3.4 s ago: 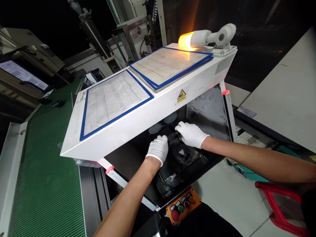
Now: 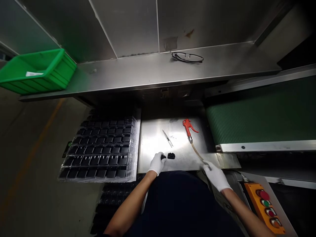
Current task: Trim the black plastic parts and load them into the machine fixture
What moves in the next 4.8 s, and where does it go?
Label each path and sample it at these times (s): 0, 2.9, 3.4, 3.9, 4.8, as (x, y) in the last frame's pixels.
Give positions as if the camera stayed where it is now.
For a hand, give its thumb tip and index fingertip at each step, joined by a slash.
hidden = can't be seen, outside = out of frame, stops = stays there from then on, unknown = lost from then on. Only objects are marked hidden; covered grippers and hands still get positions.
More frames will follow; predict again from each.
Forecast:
white-handled trimming knife: (168, 138) hidden hidden hidden (176, 186)
small black plastic housing: (163, 157) (158, 169) (158, 162) stops
left hand: (168, 157)/(166, 154) (150, 152)/(162, 158) (162, 163)/(165, 155) (159, 169)/(162, 157) (163, 166)/(162, 158)

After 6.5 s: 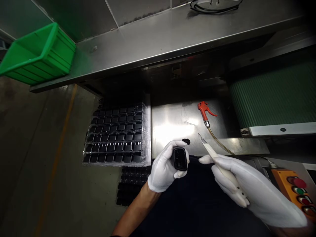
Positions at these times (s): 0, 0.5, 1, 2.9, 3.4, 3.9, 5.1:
white-handled trimming knife: (222, 169) (219, 166) (220, 163) (209, 143) (217, 148) (222, 153) (199, 173)
small black plastic housing: (180, 159) (181, 153) (182, 154) hidden (171, 136) stops
left hand: (170, 145)/(185, 145) (173, 142)/(187, 143) (176, 142)/(186, 143) (177, 135)/(176, 135) (195, 141)/(190, 138) (184, 126)/(187, 135) (182, 135)/(186, 135)
right hand: (218, 158)/(203, 163) (214, 156)/(200, 160) (202, 167)/(198, 159) (203, 145)/(212, 155) (209, 148)/(209, 155) (211, 154)/(208, 146) (192, 161)/(187, 160)

